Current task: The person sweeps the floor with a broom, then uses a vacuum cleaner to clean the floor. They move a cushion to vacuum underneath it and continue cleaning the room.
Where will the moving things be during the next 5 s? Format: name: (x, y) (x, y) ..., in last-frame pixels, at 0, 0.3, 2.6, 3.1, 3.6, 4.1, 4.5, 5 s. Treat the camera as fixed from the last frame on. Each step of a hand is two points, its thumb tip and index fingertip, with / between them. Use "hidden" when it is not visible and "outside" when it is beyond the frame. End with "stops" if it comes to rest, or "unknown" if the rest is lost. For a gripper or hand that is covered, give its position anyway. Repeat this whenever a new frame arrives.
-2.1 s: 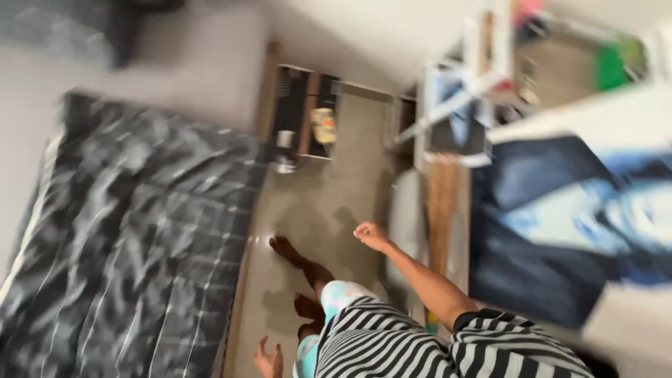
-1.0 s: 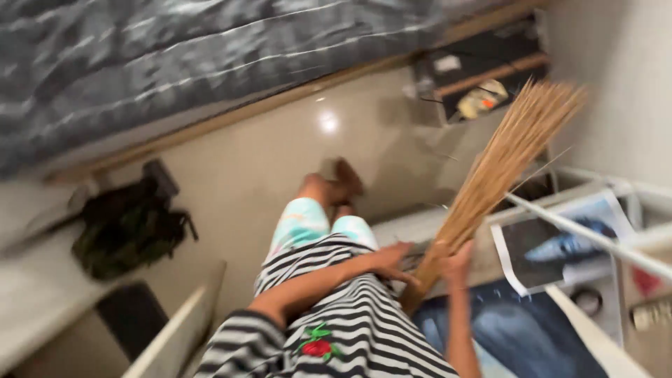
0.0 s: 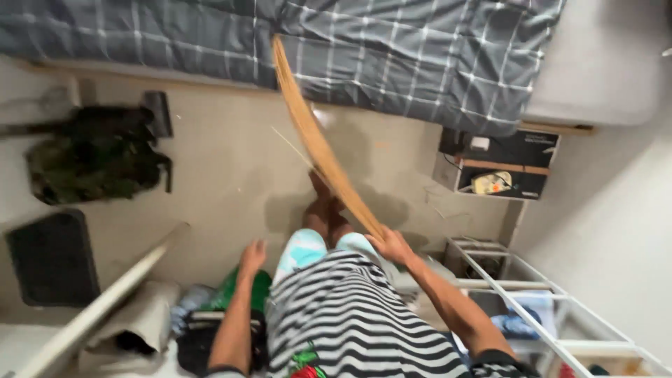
stick broom with green and yellow handle: (320, 152) (554, 98) outside (127, 16) (67, 179) (404, 127) (407, 157) (423, 162)
left hand: (272, 247)/(268, 247) (266, 286)/(268, 286) unknown
right hand: (370, 242)/(379, 239) (478, 169)/(466, 176) (215, 26)/(211, 16) (229, 58)/(237, 39) (250, 156)/(258, 126) (390, 197)/(395, 217) (318, 220)/(325, 226) (359, 222)/(363, 239)

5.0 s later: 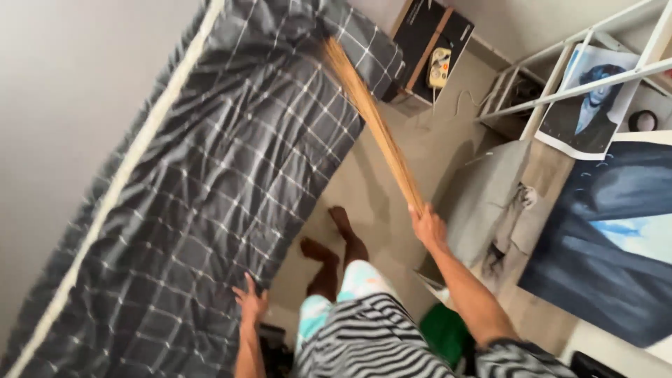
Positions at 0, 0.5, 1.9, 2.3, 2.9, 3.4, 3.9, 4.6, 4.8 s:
stick broom with green and yellow handle: (380, 131) (289, 255) (223, 367) (200, 354) (242, 334) (427, 150) outside (408, 131) (254, 253)
left hand: (269, 286)/(243, 268) (274, 276)/(247, 263) (338, 341)/(331, 339) (393, 353)/(388, 351) (384, 366)/(377, 365) outside/(312, 374) outside (334, 368)/(325, 360) (337, 361)/(328, 354)
right hand: (410, 207)/(426, 209) (376, 228)/(384, 214) (317, 296)/(319, 277) (272, 273)/(263, 255) (347, 277)/(349, 254) (435, 202)/(441, 204) outside (378, 197)/(395, 193) (329, 271)/(324, 264)

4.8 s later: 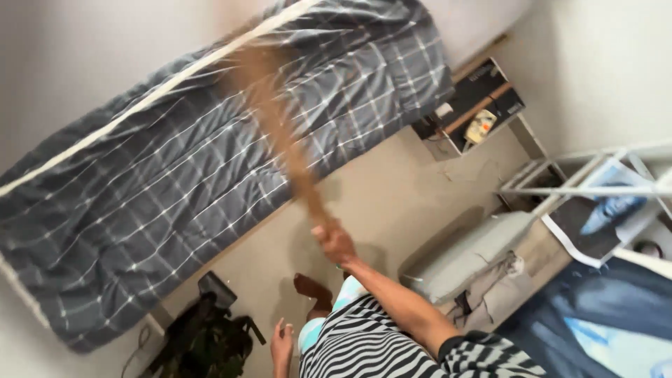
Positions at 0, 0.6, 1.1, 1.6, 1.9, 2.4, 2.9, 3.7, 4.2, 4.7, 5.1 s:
stick broom with green and yellow handle: (286, 147) (496, 161) (457, 180) (462, 204) (503, 273) (523, 281) (498, 261) (490, 274) stops
black corded stick vacuum cleaner: (178, 334) (178, 334) (178, 334) (178, 334) (178, 334) (178, 334) (178, 334) (178, 334) (178, 334) outside outside
left hand: (289, 320)/(283, 314) (283, 324)/(277, 319) (278, 298)/(277, 294) (276, 332)/(271, 330) (281, 340)/(275, 334) (283, 322)/(277, 315) (318, 334)/(311, 327) outside (149, 371)/(135, 363) (172, 340)/(171, 346) (180, 351)/(174, 351)
right hand: (323, 229)/(321, 224) (411, 199)/(433, 185) (415, 241)/(418, 253) (433, 259)/(442, 269) (448, 319)/(453, 327) (470, 327)/(485, 334) (476, 300)/(488, 305) (319, 319)/(325, 310) (341, 356)/(346, 355) outside outside

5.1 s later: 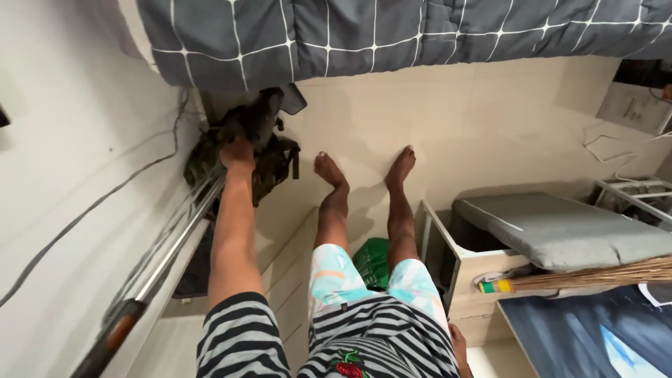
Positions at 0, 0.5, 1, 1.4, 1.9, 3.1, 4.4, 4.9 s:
black corded stick vacuum cleaner: (215, 189) (251, 173) (324, 159) (325, 192) (415, 227) (513, 258) (447, 271) (484, 266)
left hand: (254, 156)/(244, 151) (276, 173)/(273, 166) (336, 165)/(324, 146) (347, 177)/(337, 156) (338, 235)/(326, 221) (373, 287)/(358, 262) (359, 193)/(351, 178) (353, 195)/(347, 180)
right hand: (445, 323)/(440, 322) (308, 288)/(303, 281) (301, 270)/(284, 268) (307, 290)/(315, 290) (434, 334)/(444, 356) (516, 358)/(501, 364) outside (486, 348)/(458, 342)

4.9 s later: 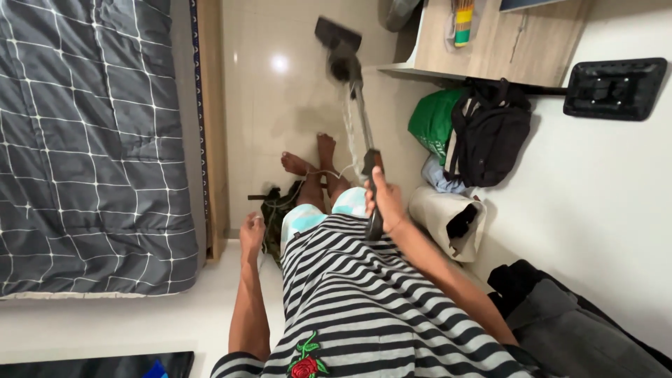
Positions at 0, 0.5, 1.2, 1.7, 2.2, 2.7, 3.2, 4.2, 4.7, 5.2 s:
black corded stick vacuum cleaner: (359, 105) (391, 116) (372, 167) (392, 58) outside (398, 40) outside (283, 21) outside outside
left hand: (258, 218)/(256, 213) (255, 217)/(254, 212) (248, 182)/(245, 175) (247, 211)/(243, 208) (266, 187)/(264, 185) (251, 173)/(249, 176) (255, 154)/(253, 153) (252, 161)/(252, 159) (254, 214)/(259, 216) (265, 198)/(263, 197)
right hand: (375, 166)/(366, 186) (420, 189)/(413, 207) (393, 265)/(397, 264) (423, 133)/(424, 160) outside/(399, 32) (448, 124)/(454, 149) (437, 41)/(463, 74) (304, 97)/(312, 129) outside/(224, 11) outside/(258, 1)

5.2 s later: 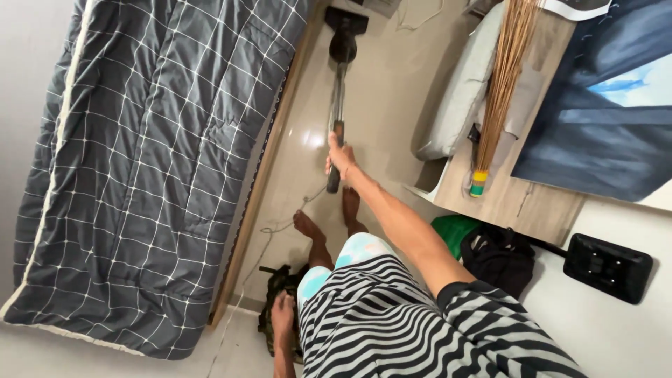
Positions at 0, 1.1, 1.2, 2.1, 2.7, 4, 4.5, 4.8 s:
black corded stick vacuum cleaner: (339, 89) (443, 139) (446, 144) (426, 150) (366, 267) (346, 316) (391, 309) (414, 293)
left hand: (288, 294)/(285, 289) (277, 263)/(275, 258) (284, 259)/(281, 255) (266, 289)/(266, 286) (204, 274)/(206, 276) (254, 243)/(250, 239) (245, 247)/(243, 242) (233, 248)/(236, 239)
right hand: (332, 130)/(331, 155) (435, 193)/(423, 214) (436, 197)/(424, 217) (412, 207)/(398, 227) (351, 344)/(335, 367) outside (348, 370)/outside (377, 333)/(356, 337)

